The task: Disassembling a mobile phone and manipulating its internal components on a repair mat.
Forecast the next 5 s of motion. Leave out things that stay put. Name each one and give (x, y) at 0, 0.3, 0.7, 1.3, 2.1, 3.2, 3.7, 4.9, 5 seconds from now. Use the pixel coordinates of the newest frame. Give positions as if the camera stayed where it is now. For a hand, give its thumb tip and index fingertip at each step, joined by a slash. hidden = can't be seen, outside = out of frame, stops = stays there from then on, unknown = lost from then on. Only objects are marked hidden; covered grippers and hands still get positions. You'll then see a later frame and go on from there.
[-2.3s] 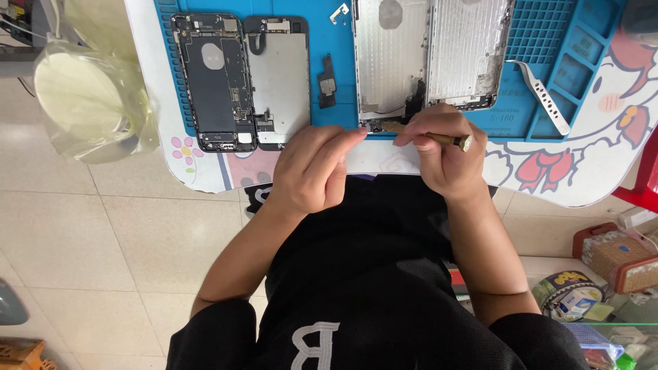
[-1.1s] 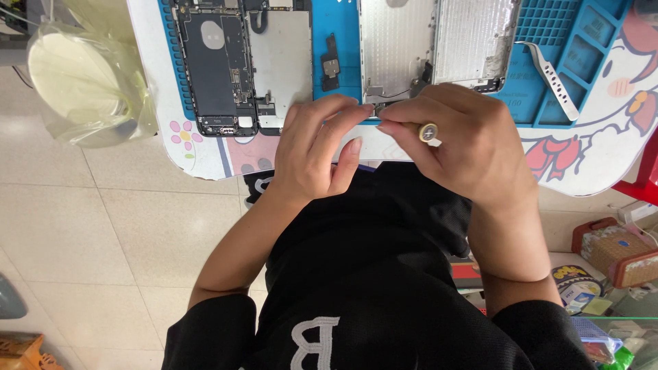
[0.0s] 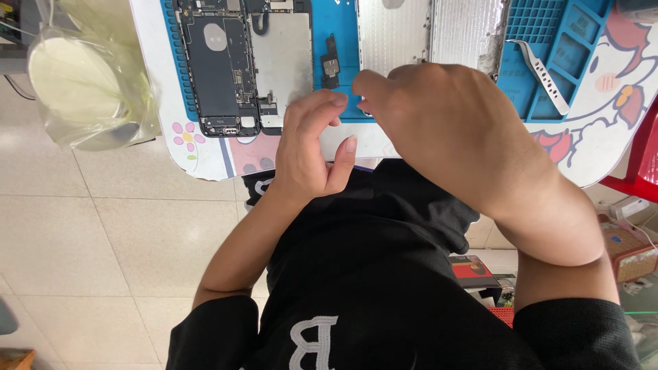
gold precision screwdriver: hidden hidden hidden (437, 90) (425, 108) stops
left hand: (352, 134)/(337, 102) (352, 133)/(339, 99) (354, 132)/(341, 99) (359, 124)/(357, 98) (361, 121)/(360, 97) stops
right hand: (378, 109)/(388, 98) (376, 105)/(400, 93) (380, 108)/(388, 84) (419, 92)/(430, 86) (401, 106)/(420, 100) (404, 113)/(419, 104) (406, 112)/(421, 105) (410, 109)/(422, 102) (411, 109)/(423, 101)

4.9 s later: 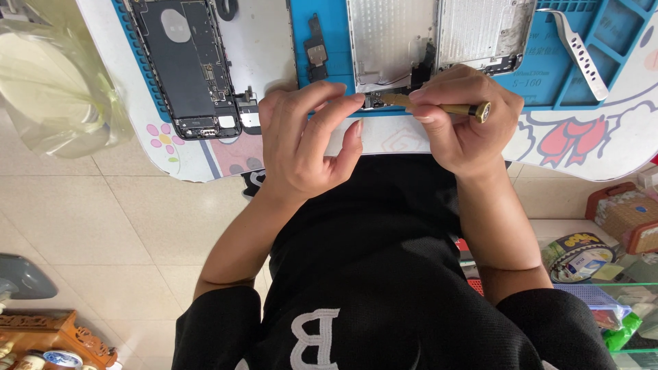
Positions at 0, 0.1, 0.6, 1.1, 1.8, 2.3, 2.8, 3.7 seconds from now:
gold precision screwdriver: (436, 105) (436, 105) (436, 105) (433, 109) (393, 113) (381, 112) (425, 103) (432, 101)
left hand: (359, 120)/(354, 95) (358, 119)/(355, 96) (358, 119)/(356, 96) (357, 118)/(355, 95) (354, 124)/(349, 102) (349, 126)/(339, 103) (350, 124)/(340, 100) (354, 119)/(349, 96)
right hand: (412, 107)/(428, 96) (413, 106)/(429, 95) (414, 109)/(426, 95) (405, 106)/(427, 99) (381, 116)/(397, 110) (357, 131)/(392, 109) (422, 99)/(428, 104) (405, 98)/(419, 91)

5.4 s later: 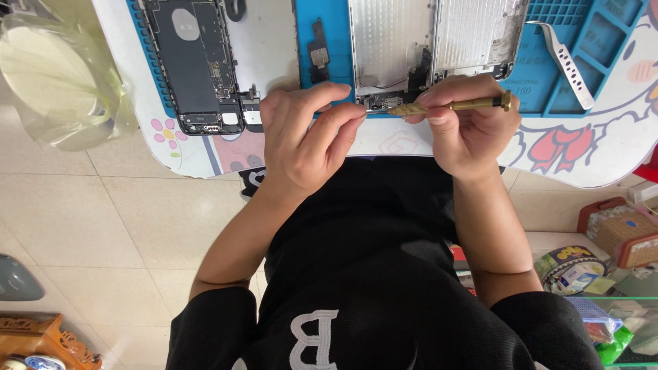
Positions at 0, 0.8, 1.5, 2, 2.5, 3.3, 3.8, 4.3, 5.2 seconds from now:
gold precision screwdriver: (448, 106) (439, 101) (432, 105) (431, 103) (430, 104) (428, 104) (427, 104) stops
right hand: (433, 105)/(439, 96) (429, 100)/(430, 91) (423, 106)/(424, 96) (420, 103)/(422, 95) (418, 103)/(422, 94) (416, 103)/(420, 94) (415, 103)/(419, 94) stops

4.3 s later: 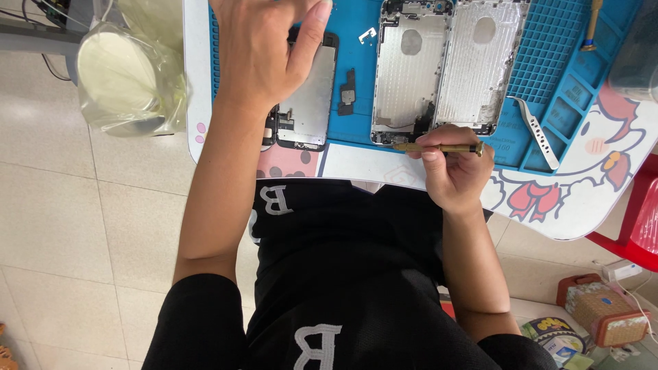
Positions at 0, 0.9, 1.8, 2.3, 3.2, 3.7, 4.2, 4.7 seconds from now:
gold precision screwdriver: (436, 148) (435, 147) (437, 148) (434, 148) (455, 147) (515, 153) (515, 153) (501, 143)
left hand: (316, 10)/(312, 22) (304, 8)/(307, 9) (318, 8)/(313, 16) (304, 0)/(308, 0) (316, 10)/outside outside outside (420, 195)/(433, 185)
right hand: (427, 146)/(429, 140) (425, 144)/(428, 139) (427, 146)/(430, 139) (425, 146)/(428, 141) (451, 146)/(452, 138) (527, 161)/(504, 145) (531, 162)/(506, 140) (488, 136)/(480, 131)

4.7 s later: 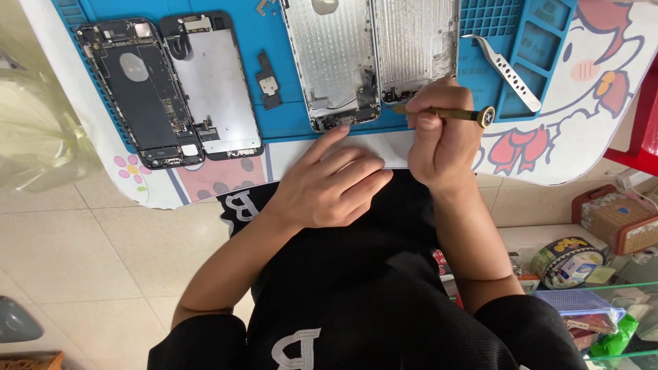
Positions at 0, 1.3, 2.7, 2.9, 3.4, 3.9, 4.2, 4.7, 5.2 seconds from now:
gold precision screwdriver: (444, 113) (425, 121) hidden hidden hidden hidden (398, 127) stops
right hand: (425, 110)/(420, 102) (398, 108)/(402, 105) (385, 126)/(392, 122) (405, 134)/(396, 128) (372, 151)/(386, 119) (392, 124)/(404, 117) (382, 136)/(393, 106) (395, 129)/(410, 121) (399, 133)/(403, 122)

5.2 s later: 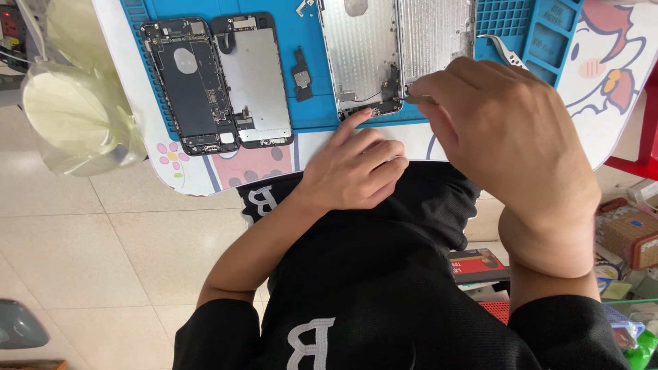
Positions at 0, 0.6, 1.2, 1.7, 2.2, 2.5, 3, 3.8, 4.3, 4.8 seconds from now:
gold precision screwdriver: (419, 100) (468, 116) (496, 111) (513, 107) (510, 105) (491, 118) (428, 106) (380, 113) (355, 106) (365, 89)
left hand: (397, 173)/(399, 163) (400, 168)/(402, 162) (433, 142)/(442, 91) (433, 140)/(440, 93) (393, 154)/(398, 116) (321, 139)/(299, 117) (339, 140)/(339, 122) (339, 135)/(335, 121) (321, 148)/(289, 139) (310, 153)/(263, 146)
right hand: (421, 104)/(425, 94) (464, 115)/(466, 105) (489, 108)/(493, 103) (514, 103)/(516, 103) (514, 106)/(513, 91) (480, 116)/(491, 124) (401, 96)/(436, 119) (392, 100)/(385, 106) (375, 102)/(372, 98) (367, 89)/(375, 94)

